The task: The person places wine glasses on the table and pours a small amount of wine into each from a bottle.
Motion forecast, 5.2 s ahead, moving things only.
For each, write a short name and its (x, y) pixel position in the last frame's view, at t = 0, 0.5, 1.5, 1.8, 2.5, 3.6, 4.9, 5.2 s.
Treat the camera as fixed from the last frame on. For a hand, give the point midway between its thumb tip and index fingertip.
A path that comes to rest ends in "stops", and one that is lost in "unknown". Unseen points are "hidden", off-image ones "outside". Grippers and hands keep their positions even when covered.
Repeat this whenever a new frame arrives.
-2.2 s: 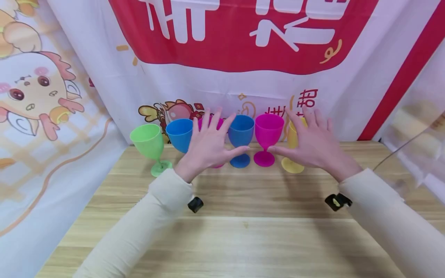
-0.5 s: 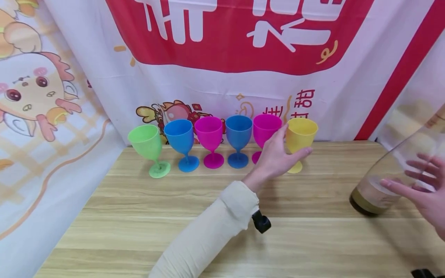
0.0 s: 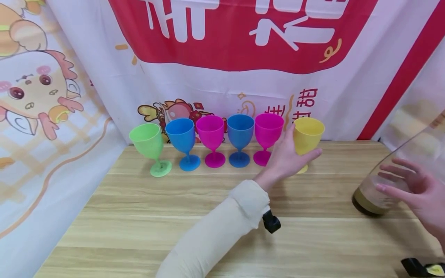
clear glass wine bottle: (402, 168) (402, 168) (402, 168) (398, 168) (390, 147) stops
left hand: (307, 135) (306, 122) (307, 123) (306, 127) (304, 128) (305, 131) stops
right hand: (381, 173) (380, 177) (383, 178) (382, 178) (378, 157) (386, 152) (398, 152) (398, 151)

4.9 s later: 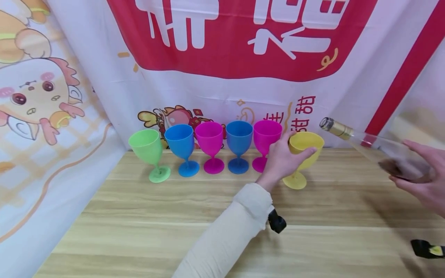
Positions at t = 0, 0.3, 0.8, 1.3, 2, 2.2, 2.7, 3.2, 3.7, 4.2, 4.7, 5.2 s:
right hand: (395, 159) (395, 158) (395, 157) (396, 157) (397, 150) (400, 153) (397, 153) (400, 155) (403, 154) (404, 153) (405, 151) (405, 149)

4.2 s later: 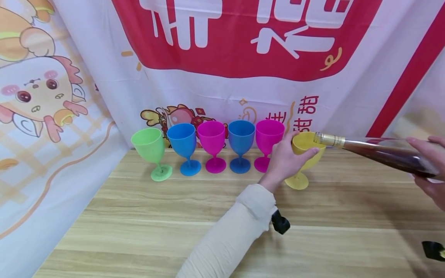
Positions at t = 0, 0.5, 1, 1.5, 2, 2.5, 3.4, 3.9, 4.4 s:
clear glass wine bottle: (387, 153) (387, 152) (387, 152) (386, 152) (386, 152) (386, 151) (386, 151) (383, 153) (376, 156)
right hand: (408, 155) (410, 152) (410, 150) (410, 148) (411, 155) (413, 154) (413, 154) (399, 152) (384, 153)

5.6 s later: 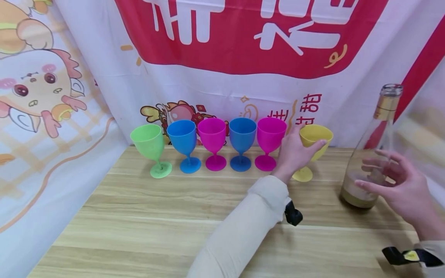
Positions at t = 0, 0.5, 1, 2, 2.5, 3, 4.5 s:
clear glass wine bottle: (371, 156) (364, 155) stops
left hand: (311, 131) (312, 129) (310, 133) (275, 140) (276, 141) (274, 138) (271, 125)
right hand: (361, 166) (356, 166) (354, 165) (351, 165) stops

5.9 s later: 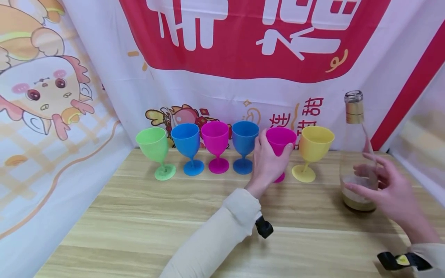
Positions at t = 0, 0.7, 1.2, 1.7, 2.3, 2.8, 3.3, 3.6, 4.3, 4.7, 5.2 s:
right hand: (350, 168) (354, 166) (368, 165) (368, 165) (374, 163) (379, 163) (379, 163) (381, 162) (382, 162) stops

